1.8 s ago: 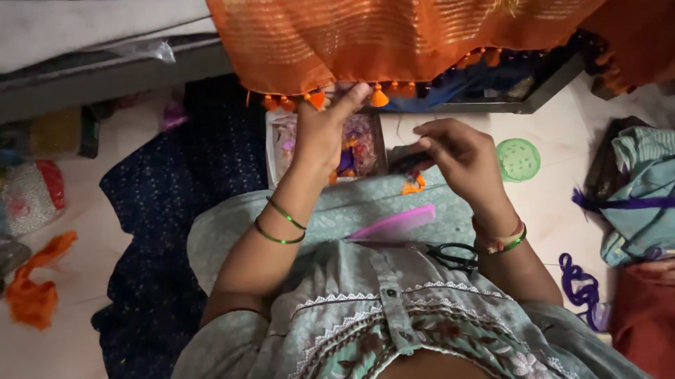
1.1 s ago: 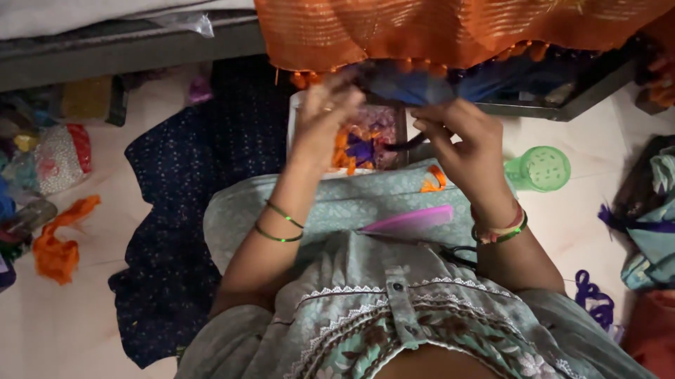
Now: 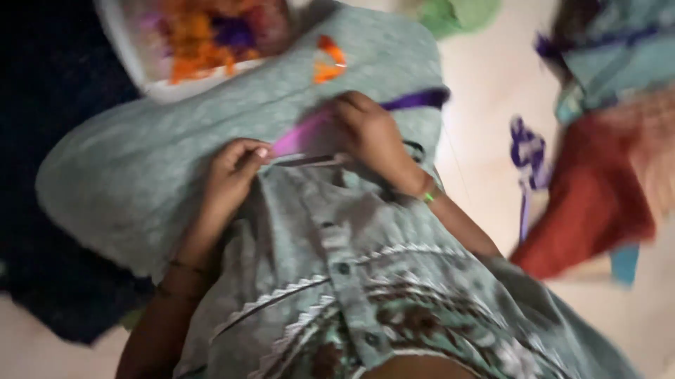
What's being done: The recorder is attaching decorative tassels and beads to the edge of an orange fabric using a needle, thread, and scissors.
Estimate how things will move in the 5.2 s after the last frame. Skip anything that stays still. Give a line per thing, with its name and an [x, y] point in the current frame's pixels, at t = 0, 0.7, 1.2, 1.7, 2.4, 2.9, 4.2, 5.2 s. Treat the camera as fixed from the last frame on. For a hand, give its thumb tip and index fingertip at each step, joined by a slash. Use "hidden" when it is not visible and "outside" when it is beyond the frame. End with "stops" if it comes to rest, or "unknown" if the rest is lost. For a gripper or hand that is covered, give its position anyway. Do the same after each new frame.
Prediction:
orange thread bundle: hidden hidden hidden outside [91, 141] [125, 148] [117, 168] [177, 142]
purple thread strand: [416, 100] [372, 101] stops
left hand: [265, 151]/[268, 150] outside unknown
right hand: [349, 132]/[342, 114] [277, 142]/[269, 141] [271, 146]/[256, 145] [270, 144]/[253, 141] [204, 148]/[189, 123] [254, 85]/[247, 73] [181, 138]/[177, 131] [212, 101]/[204, 90]

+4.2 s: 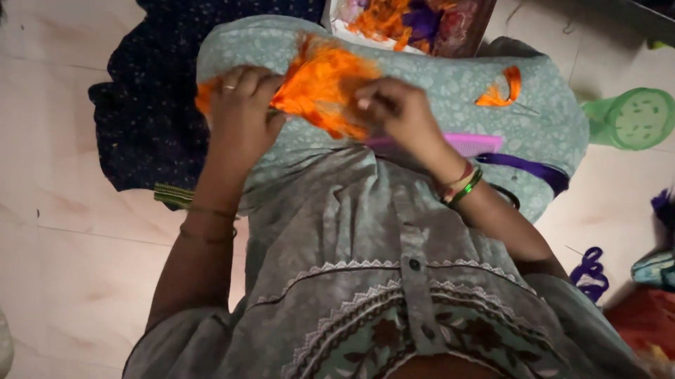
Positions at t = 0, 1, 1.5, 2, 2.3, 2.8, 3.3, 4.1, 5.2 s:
orange thread bundle: [308, 88] [393, 110] [402, 119] [409, 137] [413, 148] [419, 150] [417, 146] [445, 138] [398, 129]
black-handled scissors: [496, 195] [496, 195] [496, 195] [496, 195] [496, 195] [496, 195] [496, 195] [496, 195] [516, 227]
left hand: [274, 109]/[269, 86] [366, 95]/[360, 86] [417, 96]/[414, 84] [427, 127]/[423, 123] [420, 125]/[424, 128] [431, 130]/[428, 129] [427, 130]/[450, 101] [449, 131]/[457, 122] [433, 67]/[427, 71]
right hand: [366, 99]/[367, 91] [437, 96]/[438, 84] [431, 110]/[427, 104] [433, 133]/[443, 98] [473, 148]/[464, 147] [435, 140]/[442, 112] [436, 138]/[436, 134] [478, 144]/[476, 142] [508, 249]/[508, 222]

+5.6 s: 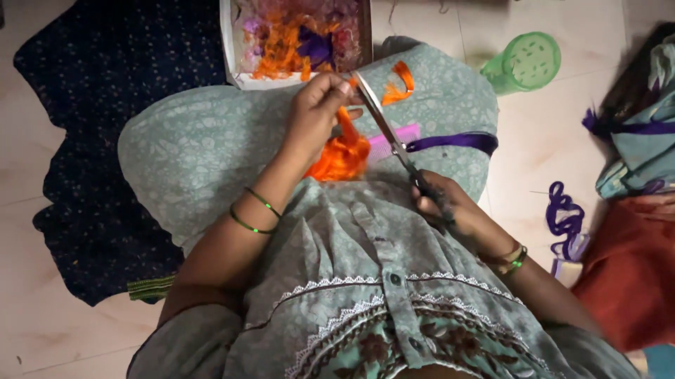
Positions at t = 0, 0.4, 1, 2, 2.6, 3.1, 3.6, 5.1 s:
orange thread bundle: [341, 154] [336, 156] [336, 143] [337, 154] [354, 164] [350, 161] stops
black-handled scissors: [407, 161] [407, 166] [416, 182] stops
sewing needle: hidden hidden hidden hidden [378, 112] hidden hidden [362, 127]
left hand: [343, 86]/[347, 90] [344, 92]/[345, 100] [318, 97]/[314, 95] [347, 106]/[347, 105] [362, 133]/[365, 136] [371, 125]/[381, 114] [362, 106]/[361, 104] [354, 117]/[357, 116]
right hand: [418, 206]/[419, 202] [407, 206]/[418, 198] [570, 144]/[571, 134] [538, 123]/[547, 111] [377, 151]/[369, 131] [389, 116]/[387, 118] [403, 106]/[394, 87] [367, 136]/[369, 128]

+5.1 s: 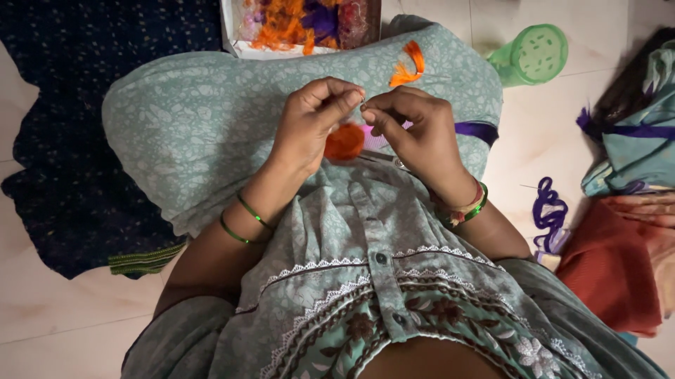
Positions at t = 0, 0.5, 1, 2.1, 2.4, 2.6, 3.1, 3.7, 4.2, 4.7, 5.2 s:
orange thread bundle: [344, 142] [343, 142] [354, 140] [381, 144] [377, 147] [370, 148] [380, 147] [387, 151] [379, 148] [334, 125] [96, 120]
black-handled scissors: [403, 165] [403, 165] [403, 165] [403, 165] [403, 165] [403, 165] [448, 214] [426, 207] [427, 210] [431, 196] [434, 191]
sewing needle: [364, 105] [370, 130] hidden hidden [434, 98] [425, 113] [425, 113] [425, 113] [425, 113] [425, 113] hidden
left hand: [354, 95]/[357, 95] [357, 101]/[361, 101] [370, 111]/[370, 101] [403, 116]/[406, 102] [406, 129]/[401, 125] [397, 125]/[393, 124] [387, 135]/[387, 115] [383, 142]/[380, 130] [372, 139]/[368, 128] [320, 110]/[316, 94] [79, 93]/[60, 83]
right hand: [367, 116]/[370, 108] [370, 110]/[372, 96] [376, 95]/[375, 91] [468, 82]/[461, 85] [477, 91]/[476, 97] [478, 119]/[485, 114] [465, 250]/[462, 224] [453, 239]/[432, 224] [448, 243]/[433, 221] [458, 231]/[444, 206] [445, 121]/[453, 107]

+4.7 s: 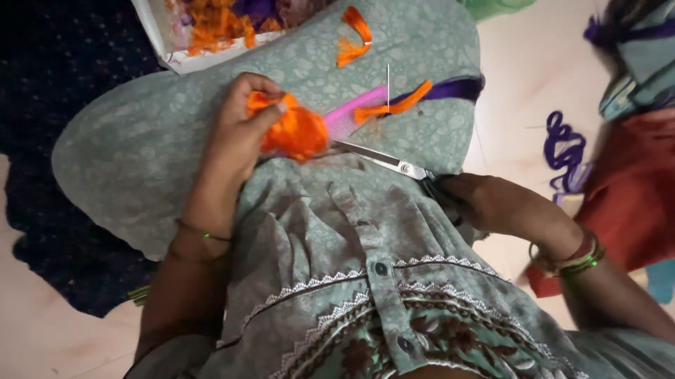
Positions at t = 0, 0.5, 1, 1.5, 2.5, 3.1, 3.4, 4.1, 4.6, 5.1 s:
orange thread bundle: [291, 127] outside outside outside stops
black-handled scissors: [420, 175] [423, 169] [426, 164] [428, 159] [428, 159] [428, 159] hidden hidden hidden hidden
sewing needle: [388, 86] hidden hidden hidden [333, 47] hidden hidden hidden hidden hidden
short orange thread strand: [395, 105] [407, 116] [426, 108] [314, 79] [352, 97] [319, 114] hidden hidden hidden hidden
left hand: [283, 110]/[274, 94] [26, 144]/[5, 137] outside [51, 67]/[41, 61] [328, 90]/[328, 91] [327, 79]/[336, 84] [313, 95]/[315, 89] outside outside outside
right hand: [448, 210]/[431, 186] [420, 96]/[426, 79] [444, 84]/[449, 77] [357, 62]/[361, 54] [338, 27]/[338, 20] [313, 74]/[310, 68] [361, 13]/[358, 7] [321, 23]/[319, 6] [310, 36]/[309, 25] [286, 34]/[283, 17]

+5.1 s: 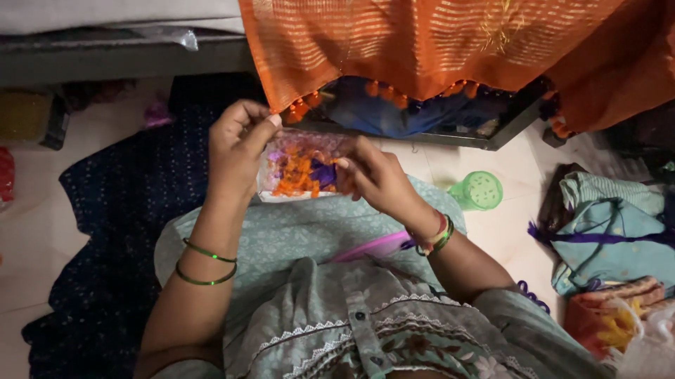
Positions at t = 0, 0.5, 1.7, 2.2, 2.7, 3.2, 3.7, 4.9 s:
orange fabric with tassels: [432, 44] [441, 52] [417, 66] [416, 68] [416, 68] [414, 69] [412, 70] [409, 71]
left hand: [276, 119]/[272, 119] [290, 124]/[286, 126] [289, 132]/[281, 133] [288, 134]/[277, 137] [288, 134]/[277, 137] [288, 135]/[277, 139] [286, 134]/[275, 139] [283, 136]/[270, 141]
right hand: [344, 159]/[343, 153] [320, 132]/[308, 119] [325, 125]/[304, 116] [324, 125]/[305, 116] [324, 124]/[305, 116] [326, 127]/[304, 117] [320, 125]/[304, 119] [323, 130]/[300, 120]

